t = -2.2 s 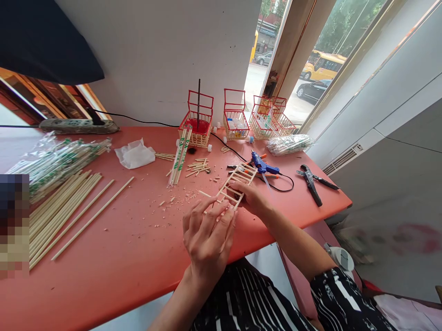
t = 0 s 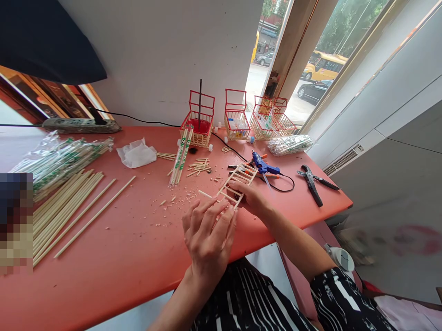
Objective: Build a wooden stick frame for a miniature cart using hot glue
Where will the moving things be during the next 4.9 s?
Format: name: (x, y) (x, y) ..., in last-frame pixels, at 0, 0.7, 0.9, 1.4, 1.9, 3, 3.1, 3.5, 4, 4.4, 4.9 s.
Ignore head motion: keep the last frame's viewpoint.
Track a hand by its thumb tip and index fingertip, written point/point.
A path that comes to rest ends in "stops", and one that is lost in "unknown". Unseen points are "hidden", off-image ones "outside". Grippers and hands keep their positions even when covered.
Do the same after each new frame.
left hand: (232, 213)/(235, 211) (233, 213)/(235, 212) (232, 214)/(235, 212) (231, 214)/(235, 211) (232, 215)/(235, 212) (231, 215)/(235, 212) (231, 214)/(235, 212) (231, 214)/(235, 213) (231, 215)/(235, 214) (231, 214)/(235, 212) (221, 220)/(226, 211)

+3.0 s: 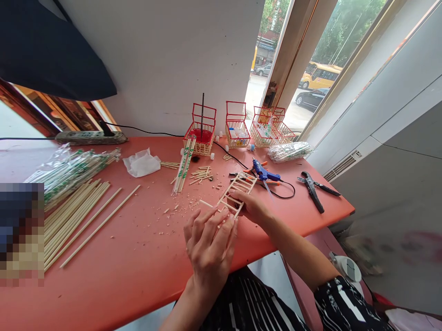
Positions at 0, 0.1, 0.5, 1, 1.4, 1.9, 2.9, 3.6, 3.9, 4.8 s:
left hand: (232, 222)/(236, 220) (232, 222)/(236, 220) (232, 222)/(236, 220) (232, 223)/(236, 221) (232, 222)/(236, 220) (223, 228)/(227, 219) (217, 211)/(217, 211) (216, 212)/(214, 207) (215, 211)/(214, 206) (218, 199)/(217, 203)
right hand: (228, 193)/(235, 200) (228, 193)/(235, 200) (228, 193)/(234, 199) (228, 193)/(234, 199) (227, 193)/(235, 200) (228, 192)/(234, 199) (228, 193)/(232, 199) (228, 192)/(234, 195) (230, 186)/(232, 197) (244, 178)/(224, 195)

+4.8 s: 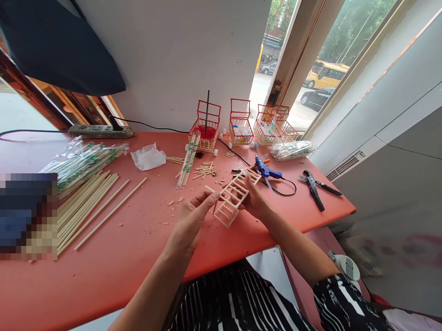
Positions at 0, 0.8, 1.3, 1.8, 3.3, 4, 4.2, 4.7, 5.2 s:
wooden stick cart frame: (234, 195) (220, 191) (227, 207) (222, 223) (209, 208) (209, 208) stops
left hand: (221, 193)/(220, 197) (201, 191)/(200, 197) (202, 213)/(202, 217) (199, 241)/(206, 244) (180, 202)/(184, 200) (183, 197)/(186, 199) (183, 195)/(186, 198) (181, 194)/(187, 194) (164, 186)/(170, 186)
right hand: (246, 173)/(226, 190) (247, 205)/(230, 204) (269, 169)/(262, 181) (220, 204)/(219, 200) (223, 198)/(225, 185) (219, 208)/(216, 187) (219, 206)/(216, 187) (218, 203)/(217, 186) (237, 177)/(229, 178)

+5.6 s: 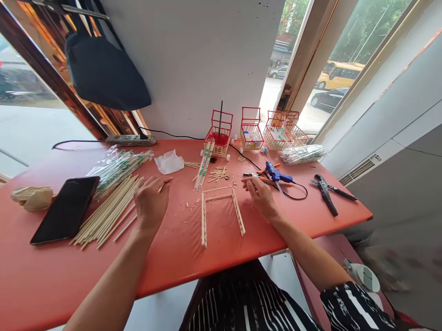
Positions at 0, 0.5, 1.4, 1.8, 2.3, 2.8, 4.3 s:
left hand: (168, 181)/(173, 181) (164, 187)/(168, 187) (182, 183)/(187, 182) (188, 165)/(191, 170) (192, 167)/(192, 171) unknown
right hand: (247, 182)/(240, 183) (248, 189)/(241, 187) (256, 183)/(250, 197) (251, 183)/(249, 195) (250, 184)/(248, 195) (248, 186)/(246, 197) (246, 188)/(245, 198)

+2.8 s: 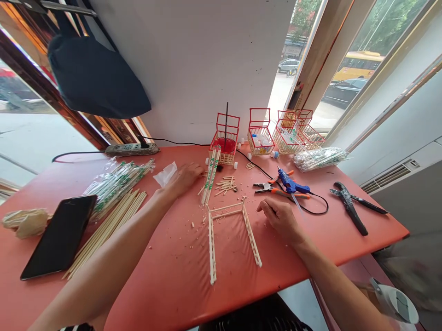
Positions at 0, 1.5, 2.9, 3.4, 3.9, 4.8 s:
short wooden stick: hidden (177, 199) (214, 290) (187, 212) (191, 217) (226, 206)
short wooden stick: hidden (174, 199) hidden hidden hidden (196, 209)
right hand: (261, 202)/(260, 213) (259, 204)/(258, 214) (259, 206)/(258, 215) (260, 205)/(258, 214) (260, 202)/(254, 205) (244, 201)/(246, 209)

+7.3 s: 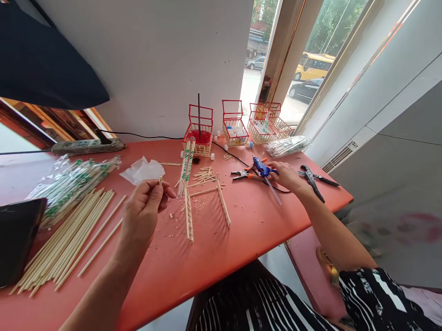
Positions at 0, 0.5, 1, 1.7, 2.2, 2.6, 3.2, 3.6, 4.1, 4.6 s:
blue hot glue gun: (263, 169) (263, 168) (279, 159) (272, 192) (269, 207) (266, 209) stops
short wooden stick: (161, 181) (168, 183) (176, 183) (222, 230) (225, 221) (225, 220) (225, 221) stops
left hand: (167, 184)/(167, 189) (173, 188)/(171, 187) (177, 189)/(178, 188) (220, 235)/(224, 230) (225, 226)/(228, 222) (225, 225)/(228, 221) (225, 226)/(229, 223) (222, 227)/(227, 224) stops
right hand: (270, 172)/(266, 166) (270, 173)/(263, 165) (277, 166)/(277, 165) (273, 201)/(267, 203) (273, 217)/(266, 222) (271, 218)/(264, 225) (271, 220)/(265, 226) stops

